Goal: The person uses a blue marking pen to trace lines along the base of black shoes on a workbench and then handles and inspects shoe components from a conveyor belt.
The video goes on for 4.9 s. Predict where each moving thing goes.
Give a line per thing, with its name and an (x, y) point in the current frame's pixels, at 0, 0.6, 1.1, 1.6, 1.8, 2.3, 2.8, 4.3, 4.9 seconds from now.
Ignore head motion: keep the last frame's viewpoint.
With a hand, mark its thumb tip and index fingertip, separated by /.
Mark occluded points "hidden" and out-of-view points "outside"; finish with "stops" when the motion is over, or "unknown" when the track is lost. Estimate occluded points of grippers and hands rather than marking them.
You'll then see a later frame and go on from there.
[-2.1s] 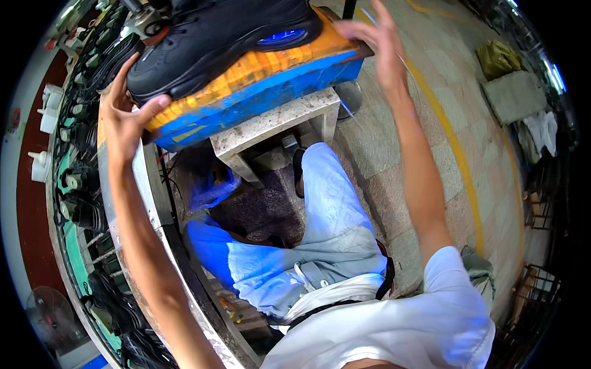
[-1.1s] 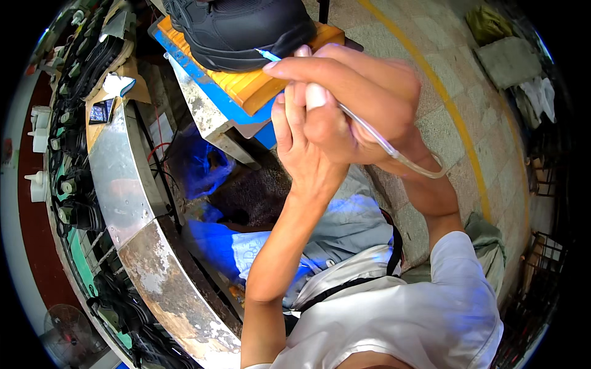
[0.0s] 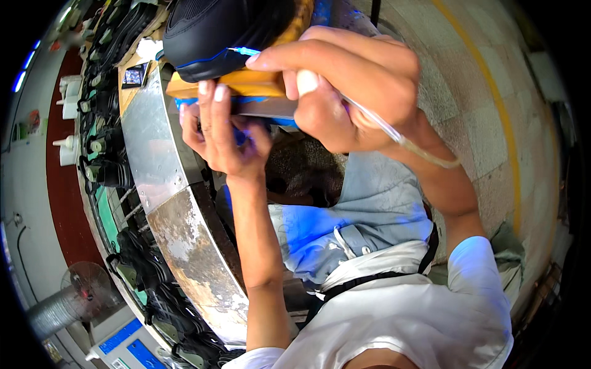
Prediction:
blue marking pen: (319, 83) outside outside (284, 2) outside outside (449, 4) hidden outside
orange and blue turntable block: (245, 88) (269, 28) (281, 33) (273, 36) (286, 19) (289, 28) (272, 29) (259, 16) (259, 16)
black shoe upper on green last: (222, 28) outside outside outside outside outside outside (168, 202) (125, 175)
black sole with blue heel: (217, 66) (245, 3) outside outside outside outside (266, 14) outside (237, 77)
left hand: (236, 113)/(217, 84) (180, 51)/(154, 55) (194, 37)/(161, 31) (181, 87)/(188, 69) (181, 60)/(182, 56) (166, 56)/(177, 47) (164, 75)/(159, 64) (168, 213)/(131, 222) (148, 178)/(151, 162)
right hand: (306, 67)/(269, 55) outside outside outside outside outside (438, 3)/outside outside (289, 67)/(260, 7)

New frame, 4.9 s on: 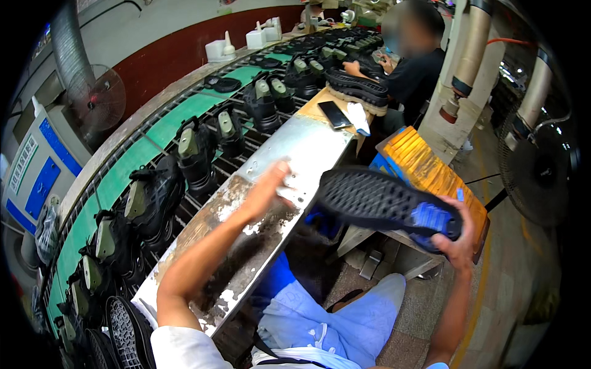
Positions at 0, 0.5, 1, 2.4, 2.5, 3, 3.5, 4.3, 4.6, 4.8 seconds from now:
blue marking pen: (460, 198) (425, 207) (415, 242) (357, 251) (407, 247) hidden hidden hidden hidden hidden
black sole with blue heel: (388, 203) (181, 91) (178, 108) (178, 108) (178, 108) (178, 108) hidden hidden hidden hidden
black shoe upper on green last: (155, 194) (155, 194) (151, 199) (281, 239) (332, 227) (449, 168) (449, 165) (446, 160) (445, 163) (443, 166)
black sole with blue heel: hidden hidden hidden (273, 263) (322, 251) (439, 189) (436, 186) (434, 179) stops
left hand: (287, 170)/(289, 163) (160, 112)/(156, 120) (143, 212)/(123, 214) (216, 207)/(210, 196) (270, 189)/(266, 177) (419, 150)/(416, 118) (419, 165)/(420, 129) (403, 143)/(401, 116) (398, 144)/(398, 114) (392, 156)/(401, 117)
right hand: (434, 237)/(443, 199) (403, 228)/(407, 201) (397, 259)/(396, 242) (315, 284)/(340, 247) (361, 277)/(391, 238) (465, 212)/(476, 194) (463, 209)/(476, 185) stops

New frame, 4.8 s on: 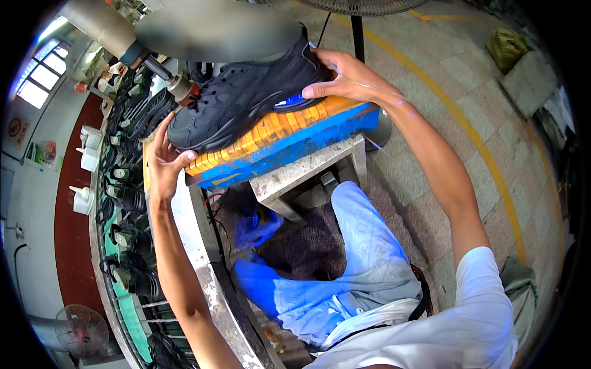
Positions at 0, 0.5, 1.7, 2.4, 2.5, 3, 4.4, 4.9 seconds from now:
blue marking pen: hidden (375, 135) (373, 192) (282, 189) (263, 153) (289, 115) (302, 106) (376, 95)
orange and blue turntable block: (282, 138) (286, 166) (286, 166) (254, 182) (253, 163) (272, 137) (285, 133) (292, 132)
black shoe upper on green last: (248, 90) (250, 149) (292, 133) (221, 143) (217, 130) (233, 111) (262, 76) (279, 76)
black sole with blue heel: (254, 116) (245, 170) (288, 151) (220, 171) (223, 149) (242, 120) (278, 96) (287, 99)
left hand: (199, 151)/(175, 112) (252, 171)/(203, 158) (339, 196)/(335, 168) (221, 209)/(212, 187) (193, 195)/(189, 172) (237, 159)/(183, 148) (194, 164)/(196, 152) (187, 145)/(193, 135)
right hand: (304, 96)/(304, 53) (380, 121)/(368, 119) (367, 180)/(341, 167) (261, 185)/(251, 176) (247, 151)/(237, 148) (277, 115)/(266, 106) (292, 105)/(281, 97) (368, 90)/(349, 86)

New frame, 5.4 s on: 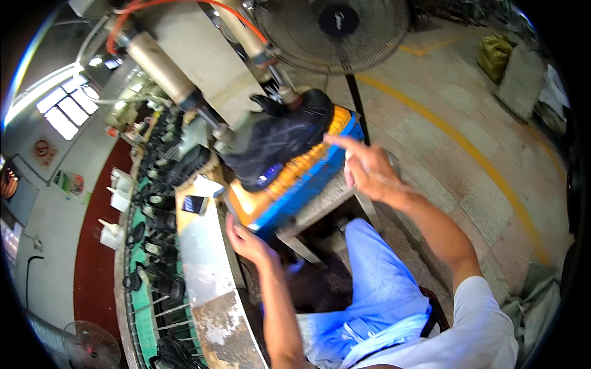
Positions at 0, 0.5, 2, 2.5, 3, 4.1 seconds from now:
blue marking pen: hidden hidden (318, 119) (258, 206) (286, 220) (246, 324)
black shoe upper on green last: (277, 137) (233, 156) (154, 324) (154, 324) (154, 324) hidden
black sole with blue heel: (288, 159) (289, 157) (290, 168) (138, 278) (139, 295) (139, 295)
black shoe upper on green last: hidden hidden outside outside outside (230, 368)
left hand: (236, 224)/(231, 214) (246, 116)/(236, 116) (185, 289)/(166, 294) (133, 330)/(142, 317) outside outside
right hand: (349, 159)/(329, 141) (299, 162)/(312, 124) (325, 165)/(312, 123) (271, 251)/(251, 210) (297, 249)/(276, 233) (267, 355)/(240, 332)

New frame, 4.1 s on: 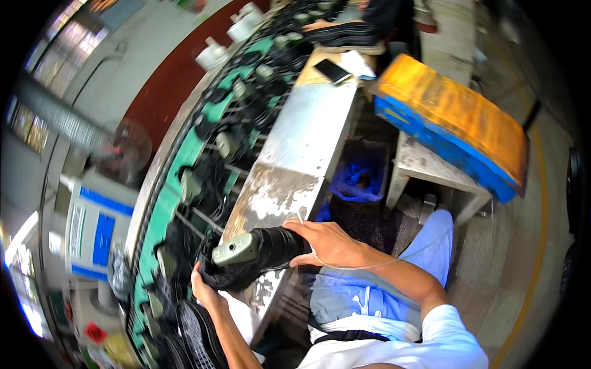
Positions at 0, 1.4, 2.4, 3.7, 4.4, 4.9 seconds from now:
blue marking pen: (301, 221) hidden (540, 168) (502, 220) (450, 182) (473, 124)
orange and blue turntable block: (451, 125) (451, 125) (460, 142) (442, 171) (408, 155) (444, 136)
black shoe upper on green last: (251, 254) (476, 84) (485, 101) (475, 142) (470, 154) (453, 104)
black sole with blue heel: (268, 266) (459, 114) (453, 113) (461, 158) (409, 131) (431, 102)
left hand: (194, 270)/(198, 260) (437, 93)/(425, 51) (410, 113)/(398, 63) (467, 217)/(477, 194) (389, 154)/(396, 132) (404, 118)/(368, 82)
right hand: (293, 264)/(288, 224) (491, 132)/(501, 99) (547, 176)/(542, 156) (503, 208)/(496, 189) (447, 171)/(441, 158) (466, 115)/(459, 105)

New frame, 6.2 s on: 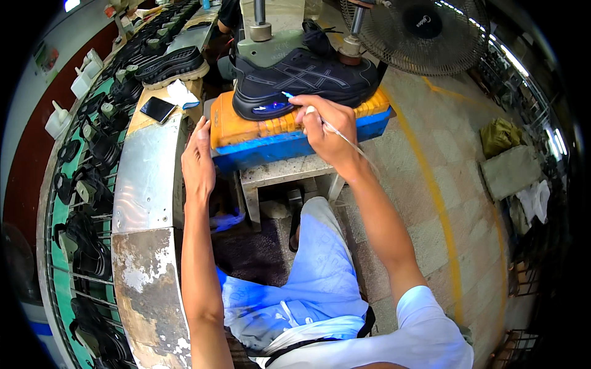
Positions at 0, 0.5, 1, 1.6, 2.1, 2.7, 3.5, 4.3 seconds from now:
blue marking pen: (312, 113) (372, 122) (440, 145) (338, 97) hidden hidden hidden (253, 215)
orange and blue turntable block: (295, 129) (290, 134) (279, 128) (293, 127) stops
black shoe upper on green last: (305, 76) (306, 78) (290, 80) (303, 79) (184, 117) (135, 328) (81, 275) (81, 275)
black sole with blue heel: (305, 104) (304, 106) (286, 108) (280, 99) (280, 86) (285, 92) (209, 211) hidden
left hand: (202, 130)/(207, 122) (198, 116)/(207, 111) (193, 110)/(195, 100) (254, 70)/(235, 58) (114, 86)/(153, 85) (160, 333)/(120, 343) (146, 260)/(169, 246) (243, 223)/(266, 207)
right hand: (307, 109)/(297, 99) (366, 115)/(354, 107) (445, 141)/(426, 129) (295, 126)/(326, 95) (314, 108)/(324, 78) (342, 105)/(349, 82) (285, 197)/(269, 130) (279, 229)/(264, 220)

